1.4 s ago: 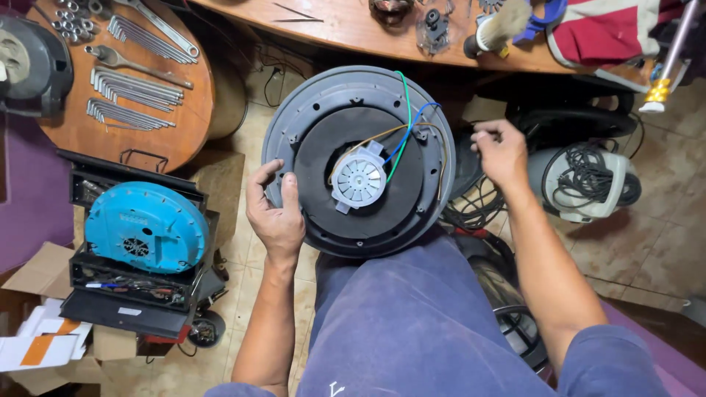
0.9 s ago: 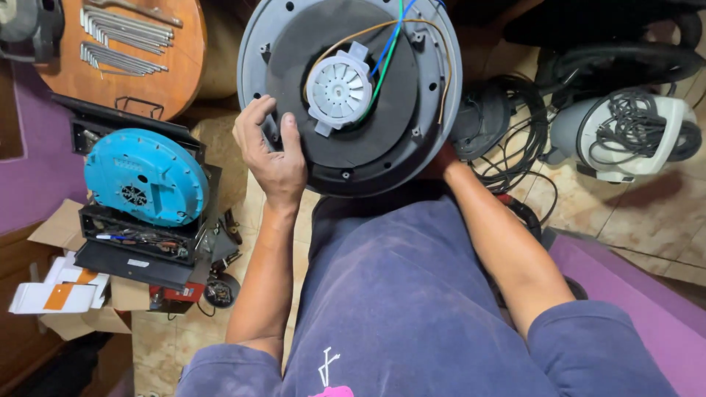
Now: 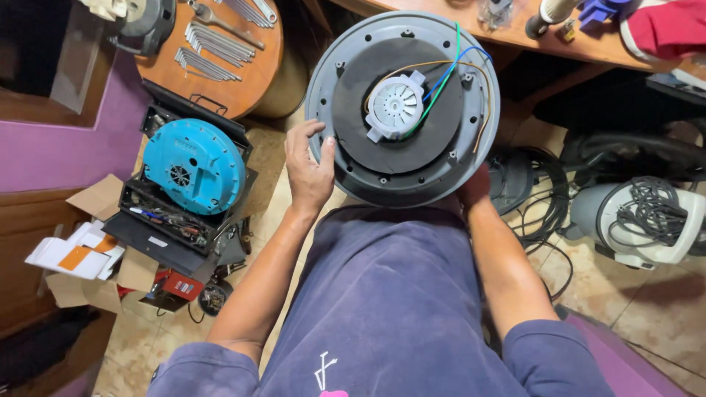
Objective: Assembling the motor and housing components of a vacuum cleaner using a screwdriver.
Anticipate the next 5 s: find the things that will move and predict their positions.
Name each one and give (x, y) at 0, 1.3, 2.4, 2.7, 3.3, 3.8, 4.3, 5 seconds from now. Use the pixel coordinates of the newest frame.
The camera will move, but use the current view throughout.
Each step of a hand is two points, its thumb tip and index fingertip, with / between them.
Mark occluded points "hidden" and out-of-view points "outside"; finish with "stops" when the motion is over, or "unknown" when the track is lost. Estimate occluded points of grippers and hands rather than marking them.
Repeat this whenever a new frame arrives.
round gray vacuum motor housing: (402, 108) (359, 120) (355, 118) (356, 121) (354, 121) (359, 122) stops
orange-handled screwdriver: hidden (291, 101) (260, 113) (256, 115) (253, 113) (263, 115) (257, 114) (256, 119)
left hand: (329, 141)/(321, 127) (311, 139)/(294, 123) (315, 136)/(297, 125) (316, 136)/(298, 125) (314, 135)/(297, 124) (317, 136)/(299, 125) (318, 136)/(295, 122) (322, 135)/(292, 122)
right hand: (452, 163)/(452, 154) (305, 104)/(294, 80) (268, 125)/(268, 102) (260, 124)/(259, 100) (258, 125)/(250, 99) (270, 123)/(267, 100) (264, 124)/(254, 98) (263, 127)/(256, 110)

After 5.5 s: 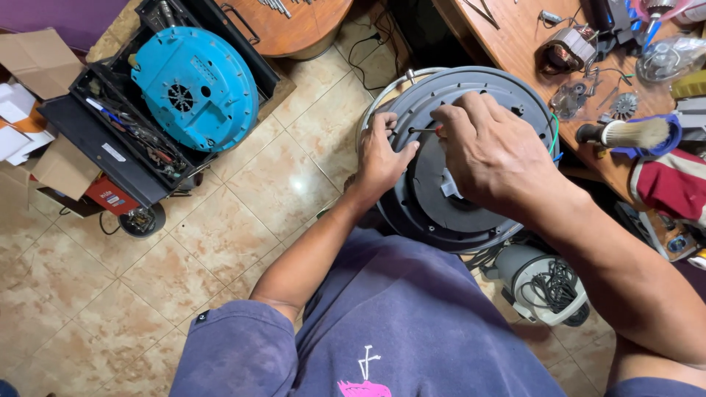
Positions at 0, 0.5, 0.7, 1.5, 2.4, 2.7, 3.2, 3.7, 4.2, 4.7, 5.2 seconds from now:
orange-handled screwdriver: (439, 130) (435, 129) (437, 133) (437, 128) (425, 132) (438, 134) (438, 123) (423, 127) (417, 129) (427, 132) (449, 125)
right hand: (436, 142)/(447, 117) (432, 144)/(441, 116) (429, 144)/(442, 119) (431, 142)/(445, 121) (445, 151)/(443, 134) (435, 152)/(442, 128) (436, 149)/(440, 121) (433, 140)/(443, 115) (437, 142)/(436, 119) (439, 148)/(426, 123) (455, 141)/(436, 120)

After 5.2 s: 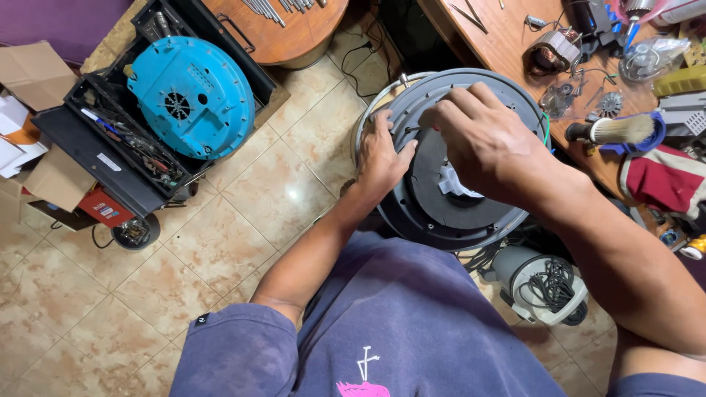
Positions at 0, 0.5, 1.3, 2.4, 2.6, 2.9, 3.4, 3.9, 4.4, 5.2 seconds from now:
round gray vacuum motor housing: (460, 160) (460, 156) (471, 141) (466, 99) stops
orange-handled screwdriver: (447, 121) (473, 112) hidden hidden hidden hidden hidden hidden hidden hidden
small metal screw: hidden hidden (394, 111) (395, 99) (395, 100) (395, 99) (381, 104) stops
left hand: (415, 142)/(389, 109) (414, 139)/(398, 112) (396, 112)/(397, 105) (398, 99)/(401, 92) (398, 99)/(400, 93) (397, 98)/(401, 93) (385, 106)/(387, 99) stops
right hand: (453, 137)/(434, 116) (486, 128)/(482, 98) (603, 51)/(610, 30) (497, 82)/(487, 65) (498, 84)/(489, 65) (500, 83)/(488, 64) (500, 82)/(486, 60) (498, 82)/(472, 60) (494, 81)/(466, 61) (488, 77)/(462, 59)

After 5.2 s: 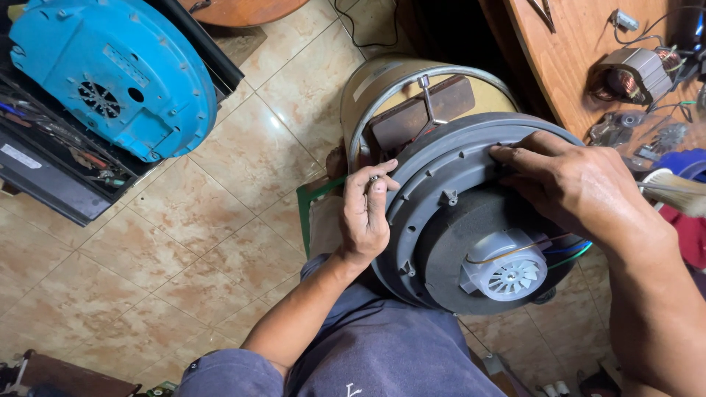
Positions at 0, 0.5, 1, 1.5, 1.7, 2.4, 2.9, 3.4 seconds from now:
round gray vacuum motor housing: (484, 215) (484, 213) (481, 217) (481, 219) (481, 233) (466, 271) (446, 281) (451, 293)
small metal screw: (374, 179) (363, 178) (401, 217) (385, 217) (366, 216) hidden hidden hidden
left hand: (379, 183)/(383, 169) (367, 182)/(374, 172) (401, 218)/(408, 209) (384, 213)/(387, 202) (372, 217)/(375, 204) (350, 228)/(357, 215) (353, 223)/(363, 211) (342, 254)/(350, 248)
right hand: (522, 186)/(496, 151) (534, 186)/(499, 147) (548, 192)/(509, 151) (551, 188)/(506, 148) (534, 179)/(506, 152) unknown

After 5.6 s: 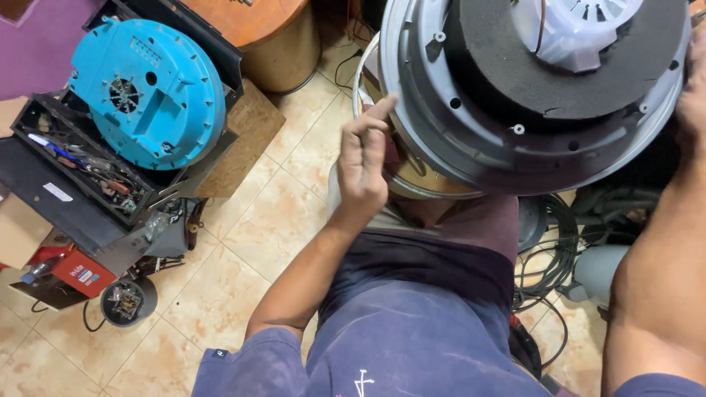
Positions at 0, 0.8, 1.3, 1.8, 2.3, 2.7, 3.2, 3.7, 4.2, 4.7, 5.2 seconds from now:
round gray vacuum motor housing: (535, 61) (549, 65) (554, 59) (553, 62) (553, 56) (553, 53) (541, 49) (555, 58) (552, 65) (554, 65) (548, 67)
orange-handled screwdriver: hidden hidden hidden (622, 195) (694, 148) outside outside (637, 190) outside (622, 188) (611, 196)
left hand: (377, 127)/(385, 122) (372, 65)/(383, 63) (390, 108)/(400, 104) outside (407, 58)/(412, 54) (413, 104)/(419, 101) (474, 212)/(478, 204) (400, 75)/(405, 65) (425, 136)/(424, 130) (421, 164)/(436, 154) (420, 153)/(420, 141)

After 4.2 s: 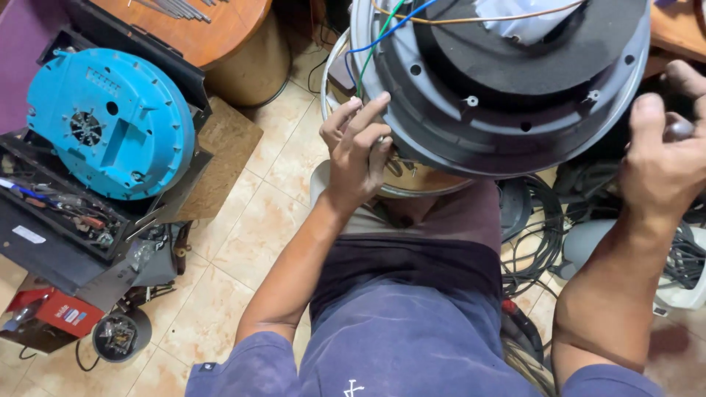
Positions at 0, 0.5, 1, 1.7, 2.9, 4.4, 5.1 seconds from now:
round gray vacuum motor housing: (502, 44) (502, 45) (495, 48) (490, 37) (497, 26) (494, 21) (496, 26)
orange-handled screwdriver: (677, 130) (588, 158) (578, 168) (629, 148) (580, 126) hidden (677, 46)
left hand: (389, 132)/(386, 126) (391, 160)/(401, 148) (386, 150)/(381, 138) (338, 54)/(352, 76) (360, 83)/(388, 92) unknown
right hand: (636, 116)/(659, 86) (532, 143)/(575, 115) (534, 147)/(564, 112) (600, 117)/(628, 103) (553, 103)/(561, 101) (643, 26)/(650, 28) (631, 42)/(644, 26)

